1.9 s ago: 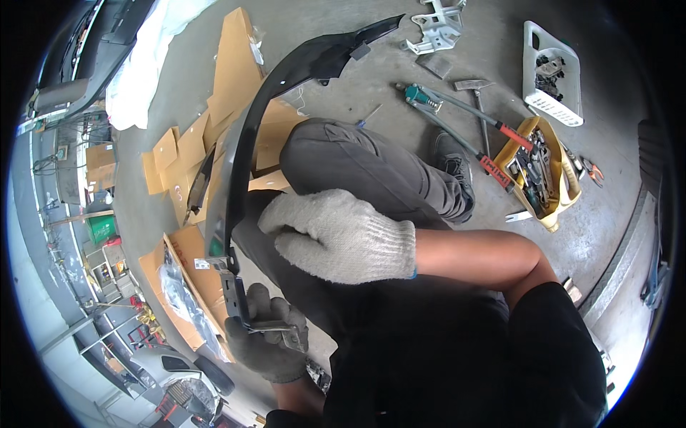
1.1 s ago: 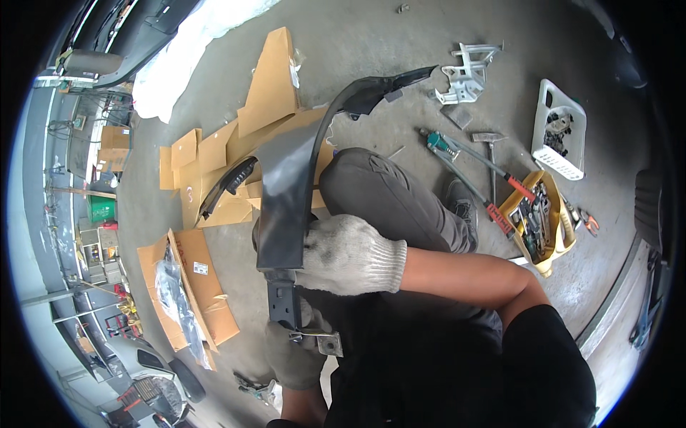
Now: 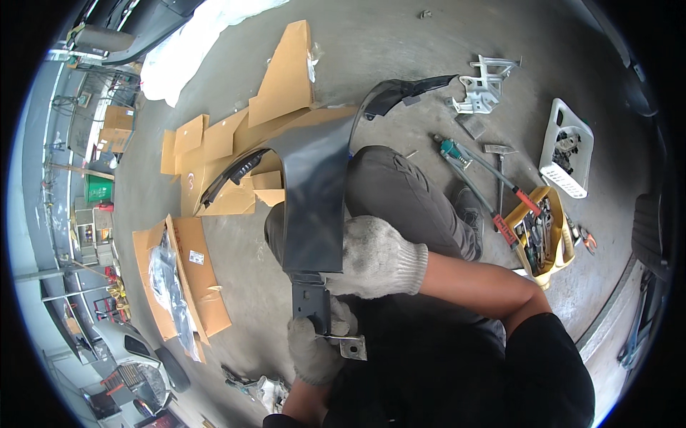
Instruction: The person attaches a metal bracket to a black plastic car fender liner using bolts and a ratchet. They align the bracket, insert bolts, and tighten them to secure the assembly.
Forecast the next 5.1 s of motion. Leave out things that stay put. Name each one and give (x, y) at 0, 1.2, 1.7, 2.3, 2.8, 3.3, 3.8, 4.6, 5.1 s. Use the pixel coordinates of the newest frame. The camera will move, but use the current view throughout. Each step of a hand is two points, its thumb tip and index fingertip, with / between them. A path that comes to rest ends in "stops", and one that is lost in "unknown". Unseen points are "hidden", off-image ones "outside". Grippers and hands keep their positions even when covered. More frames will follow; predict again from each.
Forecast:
silver metal bracket: (346, 343) (352, 342) (355, 343) (359, 345) (367, 347) stops
left hand: (296, 321)/(337, 310) (312, 309)/(347, 294) (332, 292)/(332, 264) (357, 325)/(352, 304) (372, 347)/(372, 326) (370, 341)/(374, 316) (370, 341)/(360, 294) (378, 343)/(372, 289) (373, 339)/(372, 293)
right hand: (333, 284)/(324, 267) (342, 276)/(343, 258) (343, 277)/(344, 267) (375, 259)/(366, 246) (380, 311)/(359, 292) (381, 305)/(365, 291) (376, 324)/(369, 311) (381, 323)/(371, 313) (411, 311)/(402, 305)

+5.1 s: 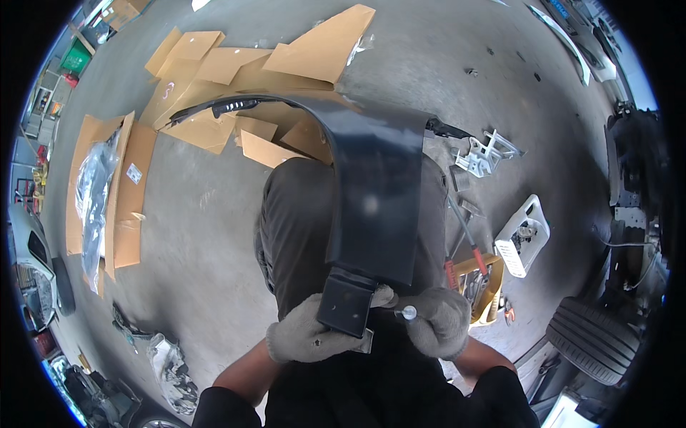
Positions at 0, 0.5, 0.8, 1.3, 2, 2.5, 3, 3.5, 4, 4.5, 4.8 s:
silver bolt with washer: (407, 312) (389, 322) (385, 327) (389, 324) hidden hidden hidden hidden hidden hidden hidden
left hand: (365, 334)/(382, 288) (369, 331)/(383, 289) (372, 334)/(382, 302) (370, 341)/(376, 325) (372, 334)/(381, 324) (377, 334)/(384, 327) (379, 336)/(386, 329) (376, 338)/(378, 331) (379, 335)/(380, 330) (381, 338)/(386, 325) (383, 337)/(388, 320)
right hand: (400, 315)/(400, 307) (376, 323)/(379, 318) (375, 330)/(380, 323) (409, 312)/(403, 306) (406, 314)/(384, 294) (383, 317)/(379, 303) (386, 315)/(385, 305) (385, 318)/(384, 307) (396, 315)/(386, 304) (396, 315)/(391, 299) (388, 314)/(388, 302)

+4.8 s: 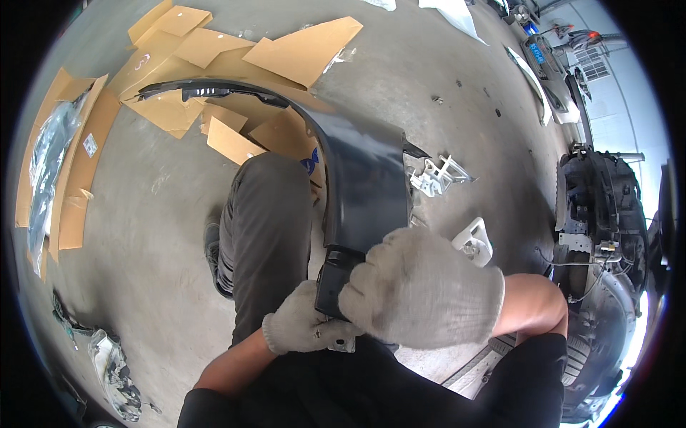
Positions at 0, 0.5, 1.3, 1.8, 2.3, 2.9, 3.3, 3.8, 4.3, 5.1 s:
black car fender panel: (364, 158) (364, 154) (365, 150) (365, 151) (363, 152) (356, 163) (360, 159) (358, 159) (361, 159) (373, 176)
silver metal bracket: (343, 343) (335, 343) (342, 338) (338, 325) (340, 340) (343, 347) (345, 320) (347, 315) (349, 315) (336, 336)
silver bolt with washer: hidden hidden (364, 294) hidden hidden hidden hidden hidden hidden (341, 283)
left hand: (363, 335)/(365, 319) (362, 329)/(364, 315) (369, 335)/(363, 306) (349, 342)/(355, 323) (347, 321)/(355, 325) (354, 335)/(354, 335) (352, 321)/(348, 322) (358, 324)/(348, 323) (357, 325)/(336, 319) (343, 316)/(347, 324)
right hand: (374, 311)/(376, 298) (377, 312)/(382, 295) (389, 296)/(383, 271) (367, 298)/(367, 282) (365, 309)/(365, 297) (378, 314)/(368, 301) (385, 314)/(384, 305) (389, 313)/(385, 299) (392, 313)/(383, 297) (375, 295)/(359, 295)

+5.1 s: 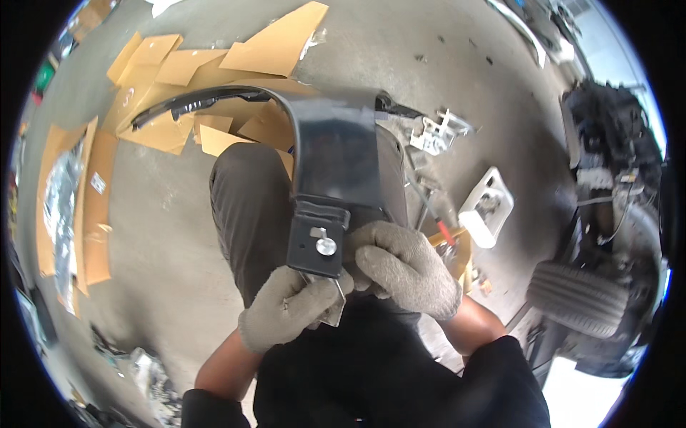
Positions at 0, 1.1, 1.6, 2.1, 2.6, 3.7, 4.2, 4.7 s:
black car fender panel: (337, 134) (329, 127) (333, 129) (330, 122) (329, 124) (310, 128) (327, 131) (321, 132)
silver metal bracket: (331, 303) (328, 296) (337, 298) (342, 306) (347, 299) (330, 302) (345, 290) (345, 291)
left hand: (333, 280)/(344, 289) (332, 266)/(347, 277) (343, 277)/(350, 280) (345, 282)/(346, 286) (353, 275)/(356, 274) (346, 301)/(360, 313) (369, 299)/(362, 307) (367, 298)/(358, 312)
right hand: (362, 253)/(349, 256) (310, 222)/(323, 203) (339, 238)/(345, 223) (324, 266)/(357, 252) (341, 257)/(347, 247) (376, 271)/(372, 255) (382, 270)/(379, 257) (384, 268)/(380, 256)

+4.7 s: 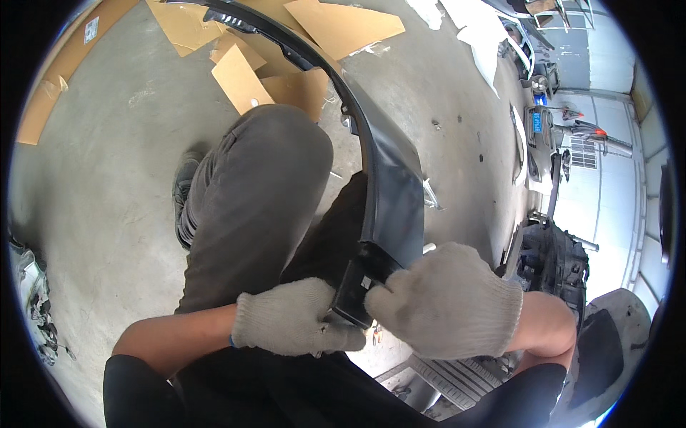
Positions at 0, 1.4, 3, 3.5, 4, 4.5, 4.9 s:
black car fender panel: (392, 163) (414, 163) (395, 150) (381, 135) (387, 153) (400, 167) (405, 169)
silver metal bracket: (334, 320) (344, 313) (387, 294) (390, 289) (379, 293) (361, 297) (359, 300)
left hand: (363, 337)/(336, 342) (369, 335)/(359, 307) (371, 318)/(364, 289) (386, 315)/(383, 297) (390, 289)/(381, 315) (380, 291)/(368, 319) (368, 290)/(361, 310)
right hand: (399, 318)/(396, 305) (419, 301)/(422, 291) (450, 282)/(449, 276) (447, 272)/(442, 266) (435, 287)/(444, 273) (412, 287)/(435, 280) (408, 287)/(431, 289)

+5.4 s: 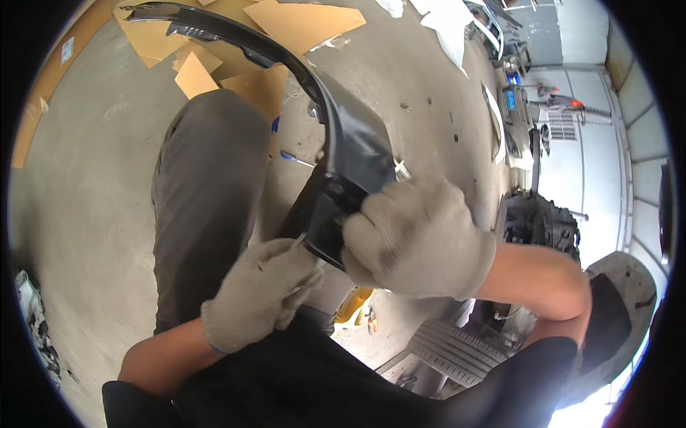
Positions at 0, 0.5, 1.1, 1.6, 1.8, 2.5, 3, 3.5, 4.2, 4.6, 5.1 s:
black car fender panel: (354, 128) (355, 127) (353, 117) (349, 120) (358, 132) (364, 119) stops
silver metal bracket: (308, 257) (297, 271) (288, 279) (292, 275) (293, 274) (235, 289) (214, 187) (245, 181) (258, 163) (268, 161) (274, 176)
silver bolt with washer: hidden (363, 260) hidden hidden hidden (357, 226) (266, 256) (280, 223) (273, 210) (281, 211) (276, 226)
left hand: (314, 252)/(319, 275) (332, 282)/(322, 279) (317, 287)/(292, 264) (308, 281)/(285, 265) (316, 284)/(294, 270) (229, 336)/(212, 323) (232, 270)/(213, 234) (245, 258)/(235, 215) (223, 231)/(216, 208) (215, 225)/(206, 208) (233, 236)/(227, 216)
right hand: (359, 248)/(385, 242) (359, 272)/(384, 256) (338, 263)/(360, 250) (338, 262)/(349, 244) (343, 270)/(366, 261) (364, 250)/(377, 220) (273, 283)/(318, 253) (285, 260)/(332, 237) (281, 242)/(336, 226) (281, 261)/(322, 239) (292, 265)/(332, 237)

